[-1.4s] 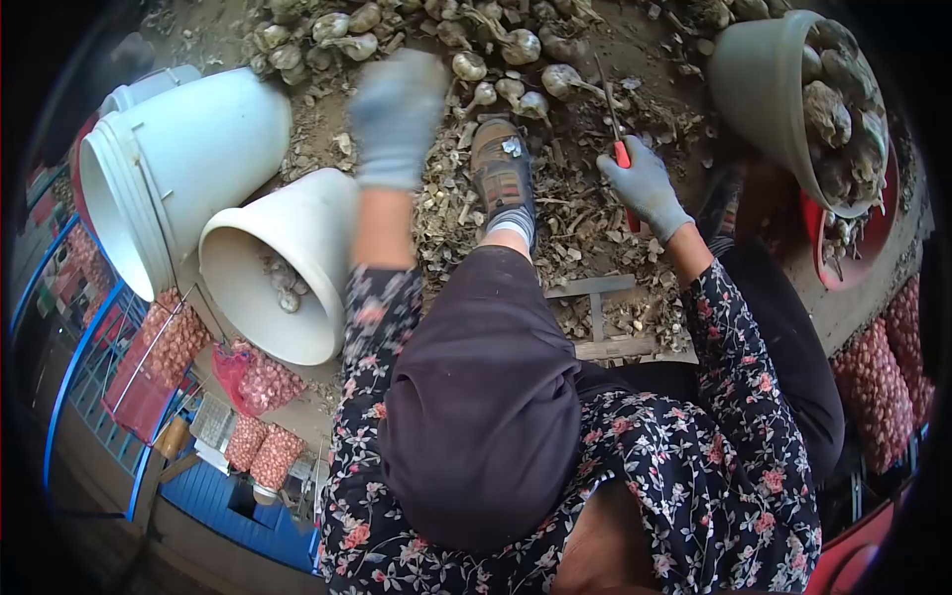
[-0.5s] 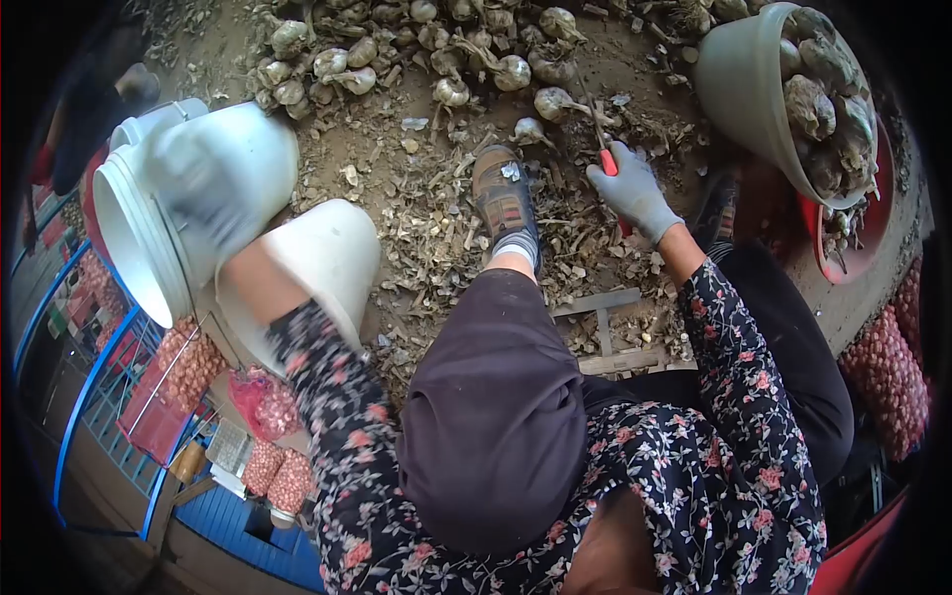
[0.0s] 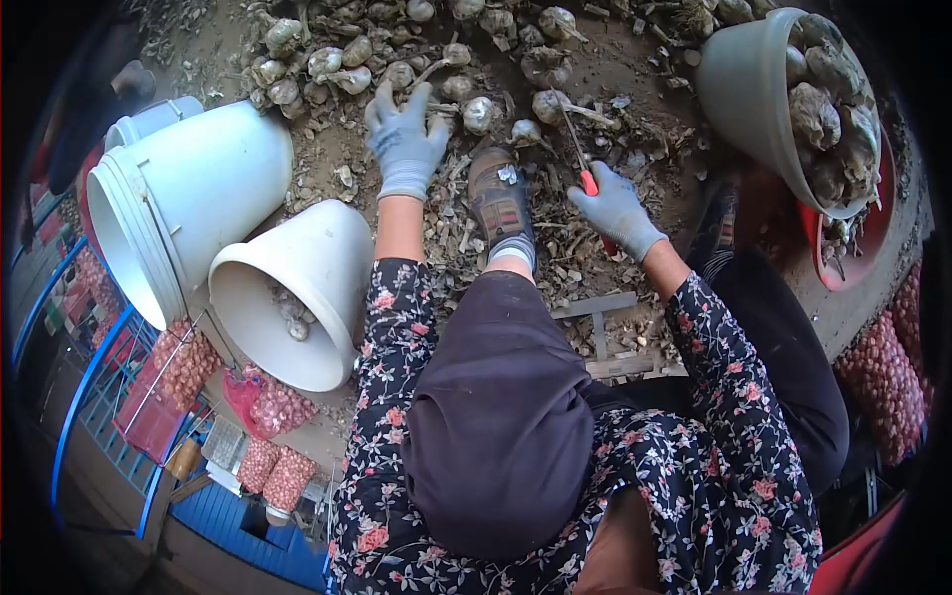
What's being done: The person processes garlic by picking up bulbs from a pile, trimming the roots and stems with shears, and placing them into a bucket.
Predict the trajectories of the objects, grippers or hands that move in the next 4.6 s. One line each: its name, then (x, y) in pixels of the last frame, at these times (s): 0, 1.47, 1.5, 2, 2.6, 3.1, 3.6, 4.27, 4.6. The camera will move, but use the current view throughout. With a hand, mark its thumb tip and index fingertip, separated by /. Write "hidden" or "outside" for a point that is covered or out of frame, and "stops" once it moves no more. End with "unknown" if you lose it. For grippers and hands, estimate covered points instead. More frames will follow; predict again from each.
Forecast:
red-handled shears: (585, 170) (619, 151) (618, 152) (604, 147) (614, 137) (601, 153) (580, 214) (612, 192) (596, 173)
handful of dry garlic scraps: hidden hidden hidden hidden hidden (423, 80) (333, 155) (487, 179) (128, 325)
left hand: (433, 114)/(422, 89) (436, 39)/(413, 26) (438, 42)/(414, 28) (462, 57)/(448, 32) (99, 267)/(81, 279) (429, 86)/(433, 71) (346, 150)/(339, 143) (484, 177)/(491, 163) (123, 301)/(124, 296)
right hand: (571, 191)/(590, 183) (594, 168)/(605, 168) (593, 168)/(605, 167) (577, 164)/(586, 165) (589, 159)/(600, 159) (578, 176)/(597, 169) (576, 232)/(594, 217) (588, 210)/(601, 206) (574, 192)/(588, 183)

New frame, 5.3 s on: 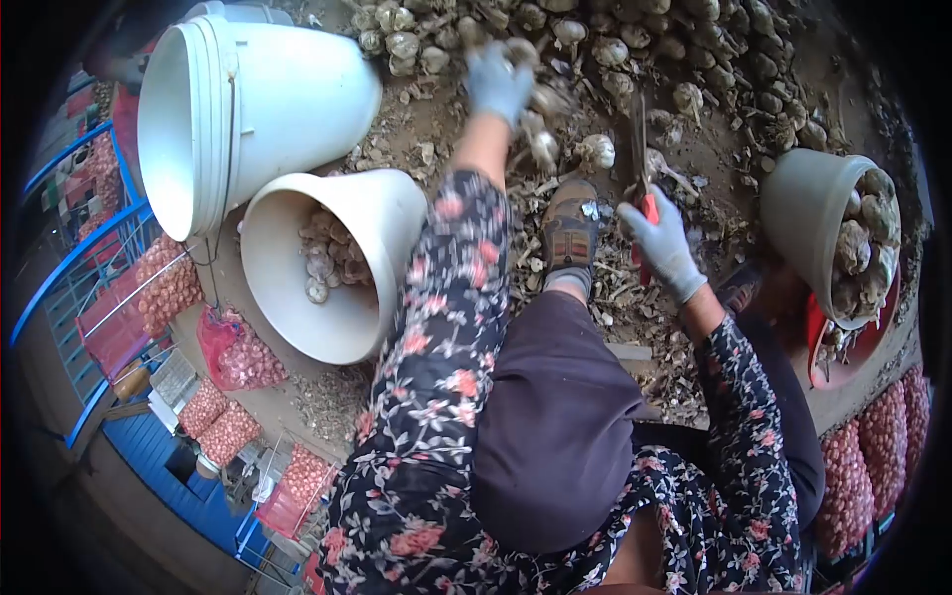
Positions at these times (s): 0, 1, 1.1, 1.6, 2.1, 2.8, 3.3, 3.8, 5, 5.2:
red-handled shears: (647, 193) (661, 207) (656, 200) (672, 205) (671, 209) (661, 197) (673, 195) (678, 192) (585, 189) (600, 201)
white garlic bulb: hidden (519, 89) (519, 89) (519, 89) (519, 89) (519, 89) (519, 89) (519, 89) (542, 134) (525, 132)
handful of dry garlic husks: hidden hidden (475, 30) (432, 55) hidden hidden hidden hidden hidden hidden
handful of dry garlic stalks: hidden hidden hidden hidden hidden (471, 50) (122, 138) hidden hidden hidden
left hand: (532, 64)/(504, 45) (479, 53)/(457, 31) (500, 45)/(466, 28) (467, 71)/(450, 41) (382, 11)/(356, 14) (477, 53)/(456, 46) (138, 122)/(109, 147) (525, 84)/(525, 75) (539, 146)/(513, 106) (535, 133)/(520, 129)
right hand: (620, 207)/(628, 205) (639, 221)/(648, 222) (632, 213)/(641, 216) (649, 218)/(652, 219) (650, 222)/(654, 223) (636, 212)/(646, 214) (650, 203)/(660, 203) (655, 198)/(666, 199) (576, 210)/(595, 197) (590, 218)/(606, 213)

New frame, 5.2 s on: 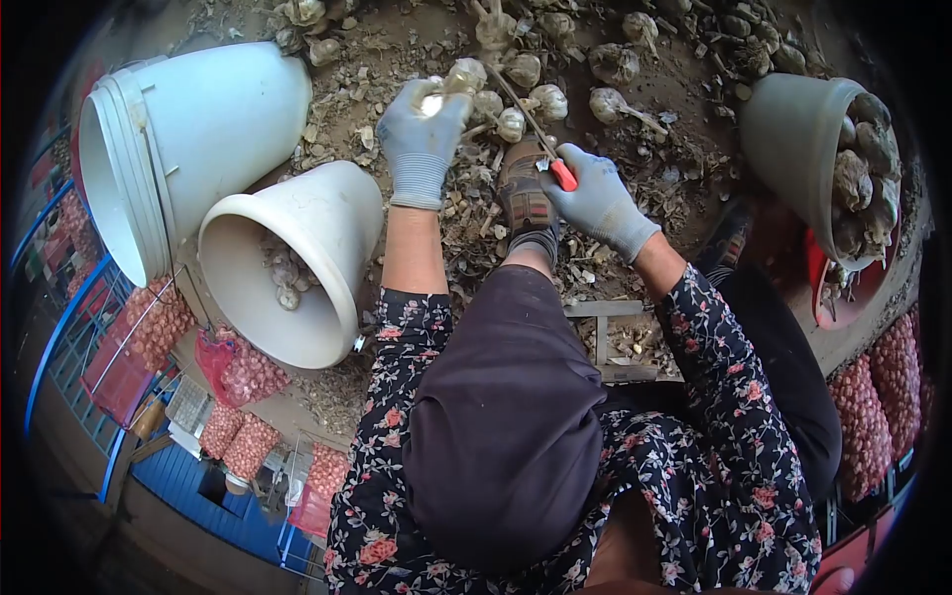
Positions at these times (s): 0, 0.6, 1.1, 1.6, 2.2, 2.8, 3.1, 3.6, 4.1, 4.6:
red-handled shears: (550, 155) (521, 107) (518, 78) (559, 133) (565, 152) (548, 169) (556, 169) (620, 171) (542, 204) (551, 171)
white garlic bulb: (433, 98) (489, 112) (499, 105) (464, 85) (481, 112) (483, 120) (490, 132) (257, 267) hidden hidden
white garlic bulb: (432, 93) (432, 93) (432, 93) (432, 93) (432, 93) (432, 93) (432, 93) (432, 93) (412, 111) (437, 122)
left hand: (463, 94)/(448, 93) (454, 85)/(457, 80) (475, 123)/(486, 72) (469, 115)/(463, 78) (510, 143)/(483, 90) (510, 125)/(455, 86) (514, 143)/(477, 96) (245, 278)/(199, 289) (436, 110)/(417, 117) (452, 137)/(444, 105)
right hand: (542, 175)/(561, 167) (473, 142)/(498, 120) (506, 118)/(504, 122) (557, 158)/(569, 111) (564, 191)/(588, 152) (553, 204)/(569, 162) (560, 207)/(578, 179) (614, 189)/(631, 184) (537, 235)/(554, 216) (537, 194)/(559, 188)

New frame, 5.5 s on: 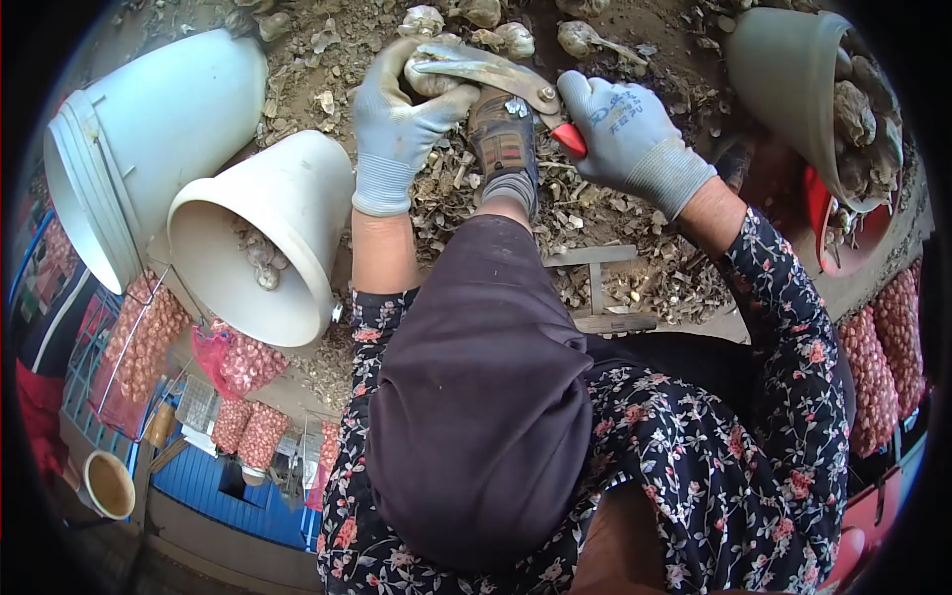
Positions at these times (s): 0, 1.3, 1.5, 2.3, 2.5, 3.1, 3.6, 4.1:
red-handled shears: (544, 97) (584, 110) (574, 118) (541, 94) (543, 100) (590, 120) (541, 148) (594, 134)
white garlic bulb: (422, 22) (422, 22) (427, 21) (436, 60) (439, 61) (452, 99) (438, 88) (216, 237)
left hand: (480, 95)/(431, 40) (265, 157)/(244, 158) (437, 19)/(402, 37) (462, 94)/(428, 36) (474, 96)/(444, 37) (483, 129)/(480, 71) (436, 103)/(452, 57) (250, 209)/(195, 208)
right hand: (559, 143)/(576, 99) (587, 135)/(599, 117) (577, 142)/(590, 123) (549, 135)/(572, 90) (550, 142)/(568, 96) (602, 153)/(613, 129) (529, 192)/(526, 162) (573, 167)/(583, 171)

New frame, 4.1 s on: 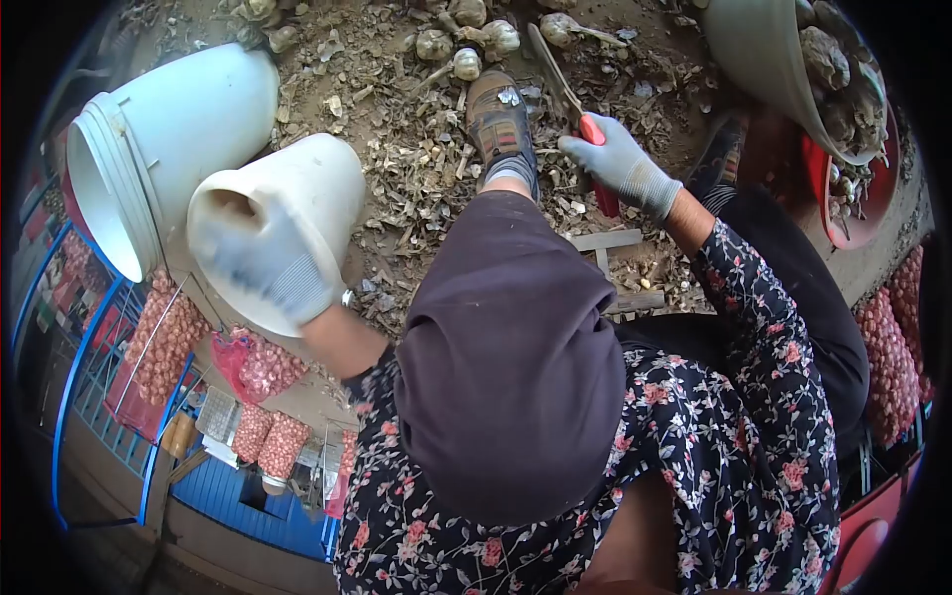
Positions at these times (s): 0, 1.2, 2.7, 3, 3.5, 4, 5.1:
red-handled shears: (577, 112) (526, 102) (557, 109) (532, 97) (551, 117) (532, 100) (585, 115)
small white garlic bulb: (467, 64) (441, 57) hidden hidden hidden hidden hidden
brownish garlic bulb: (433, 45) (433, 45) (433, 45) (435, 56) (427, 51) (446, 63) hidden
left hand: (262, 193)/(213, 191) (461, 72)/(444, 42) (443, 49)/(417, 15) (461, 70)/(427, 54) (438, 62)/(430, 36) (475, 92)/(449, 49) (522, 65)/(517, 26)
right hand: (560, 144)/(571, 148) (534, 142)/(549, 105) (551, 137)/(566, 129) (535, 129)/(553, 102) (544, 141)/(562, 118) (535, 131)/(555, 91) (576, 140)/(594, 133)

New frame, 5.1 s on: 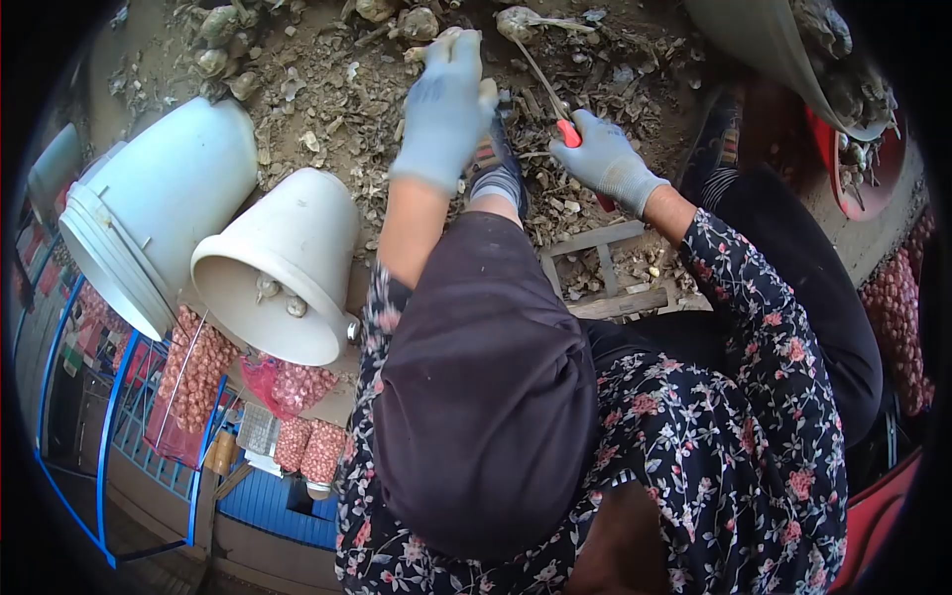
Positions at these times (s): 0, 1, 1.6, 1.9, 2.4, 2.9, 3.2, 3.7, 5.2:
red-handled shears: (561, 115) (529, 103) (531, 109) (534, 130) (532, 118) (532, 149) (488, 132) (495, 129) (512, 113)
white garlic bulb: (454, 42) (440, 73) (428, 87) (426, 95) (434, 100) (355, 81) (374, 92) (382, 112) hidden
brownish garlic bulb: (419, 22) (419, 22) (419, 22) (419, 22) (419, 22) (419, 22) (419, 22) (419, 22) (392, 74)
left hand: (478, 77)/(463, 36) (470, 99)/(436, 52) (475, 115)/(449, 74) (469, 118)/(452, 86) (472, 130)/(450, 89) (384, 94)/(365, 63) (391, 115)/(364, 74) (393, 129)/(379, 90) (413, 70)/(398, 53)
right hand: (553, 144)/(574, 131) (546, 135)/(554, 94) (555, 136)/(551, 91) (549, 175)/(547, 131) (551, 151)/(552, 112) (531, 198)/(533, 164) (478, 180)/(495, 179) (481, 177)/(501, 179) (508, 142)/(531, 127)

